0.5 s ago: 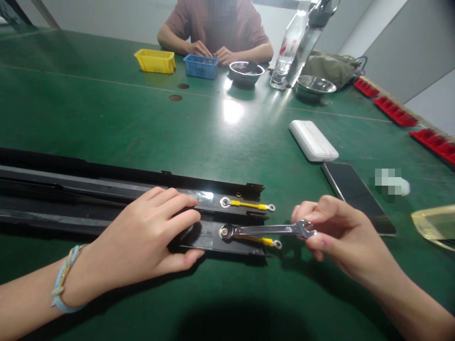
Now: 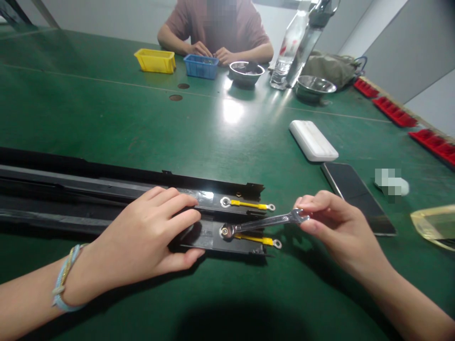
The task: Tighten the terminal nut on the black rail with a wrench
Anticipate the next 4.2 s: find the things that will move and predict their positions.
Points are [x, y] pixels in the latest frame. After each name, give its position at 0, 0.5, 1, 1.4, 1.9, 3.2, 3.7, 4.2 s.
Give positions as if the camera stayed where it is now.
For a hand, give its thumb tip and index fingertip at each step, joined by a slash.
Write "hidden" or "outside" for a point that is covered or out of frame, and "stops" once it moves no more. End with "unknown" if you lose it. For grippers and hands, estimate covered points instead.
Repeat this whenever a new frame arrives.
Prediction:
silver combination wrench: [264, 223] [268, 238] [263, 221] [267, 232] [266, 229] [278, 258] [273, 246] [280, 263]
left hand: [198, 242]/[195, 224] [196, 237]/[194, 219] [197, 241]/[194, 223] [196, 240]/[194, 222] [194, 240]/[192, 221] [178, 266]/[175, 240] [177, 263]/[176, 238] [180, 262]/[177, 237]
right hand: [297, 220]/[302, 215] [309, 275]/[321, 253] [294, 218]/[298, 213] [300, 242]/[310, 231] [301, 244]/[311, 233] [336, 287]/[348, 264] [326, 263]/[337, 246] [343, 312]/[357, 277]

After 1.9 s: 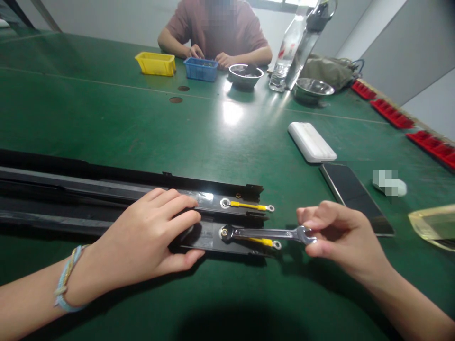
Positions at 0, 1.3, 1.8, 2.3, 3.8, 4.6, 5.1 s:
silver combination wrench: [268, 234] [281, 263] [275, 251] [283, 268] [272, 244] [275, 262] [274, 283]
left hand: [198, 244]/[195, 225] [184, 271]/[180, 245] [182, 268]/[181, 243] [185, 267]/[182, 243] [184, 262]/[183, 239] [181, 262]/[179, 240] [183, 258]/[182, 234]
right hand: [302, 249]/[312, 237] [338, 292]/[348, 269] [327, 268]/[338, 252] [344, 316]/[357, 282] [330, 253]/[330, 240] [353, 291]/[329, 250] outside/[341, 316]

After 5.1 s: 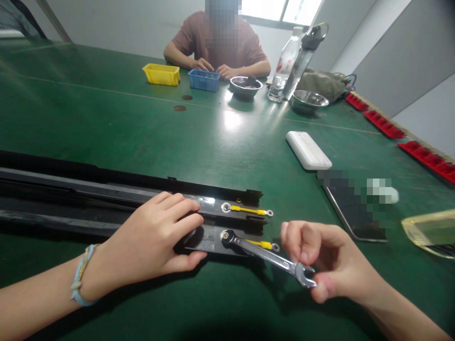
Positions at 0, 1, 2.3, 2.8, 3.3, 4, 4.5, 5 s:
silver combination wrench: [269, 257] [264, 229] [286, 242] [298, 251] [310, 273] [297, 250] [294, 253] [282, 240]
left hand: [200, 245]/[199, 227] [200, 245]/[199, 228] [213, 262]/[210, 241] [214, 266]/[210, 244] [218, 261]/[214, 241] [214, 264]/[210, 245] [211, 262]/[207, 241] [208, 245]/[205, 229]
right hand: [311, 305]/[311, 274] [298, 228]/[298, 219] [333, 241]/[319, 232] [356, 260]/[341, 246] [388, 333]/[370, 287] [342, 259]/[336, 246] [341, 268]/[339, 252] [320, 253]/[320, 239]

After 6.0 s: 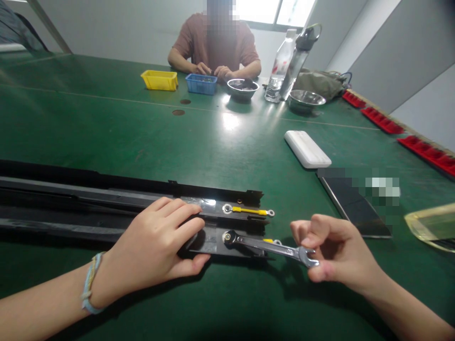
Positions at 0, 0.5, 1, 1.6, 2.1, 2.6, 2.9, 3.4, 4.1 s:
silver combination wrench: [271, 248] [257, 221] [258, 236] [255, 217] [257, 238] [249, 218] [245, 217] [248, 232] [243, 216]
left hand: [204, 246]/[199, 231] [207, 250]/[195, 226] [205, 250]/[191, 226] [218, 250]/[207, 199] [218, 251]/[203, 205] [215, 247]/[201, 204] [213, 245]/[199, 203] [213, 246]/[199, 203] [210, 244]/[198, 203]
right hand: [312, 278]/[312, 256] [280, 216]/[282, 211] [292, 259]/[297, 242] [277, 213]/[279, 209] [289, 263]/[295, 245] [273, 216]/[276, 214] [269, 212]/[270, 210] [277, 255]/[280, 238] [266, 211]/[267, 208]

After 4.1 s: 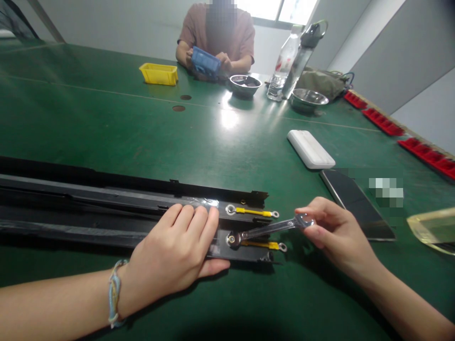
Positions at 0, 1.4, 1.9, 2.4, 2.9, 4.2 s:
silver combination wrench: [270, 228] [277, 240] [277, 244] [271, 229] [279, 250] [277, 251]
right hand: [303, 225]/[299, 220] [317, 258]/[316, 241] [326, 267]/[316, 246] [311, 223]/[306, 220] [331, 283]/[323, 257] [327, 287]/[323, 265]

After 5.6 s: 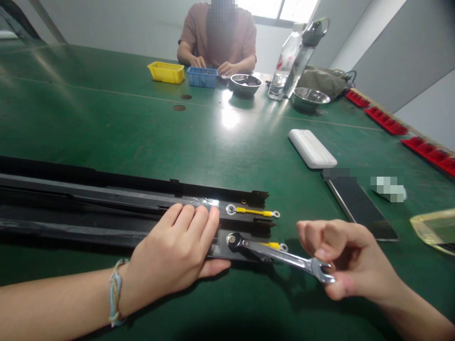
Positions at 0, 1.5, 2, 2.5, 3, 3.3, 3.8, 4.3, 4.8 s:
silver combination wrench: [281, 257] [280, 257] [272, 229] [279, 245] [274, 251] [268, 231] [272, 242] [277, 255] [267, 228]
right hand: [331, 305]/[331, 277] [330, 308]/[325, 275] [305, 227]/[301, 220] [321, 266]/[317, 246] [319, 291]/[312, 260] [300, 231]/[299, 223] [311, 258]/[307, 240] [322, 304]/[321, 274] [301, 227]/[297, 221]

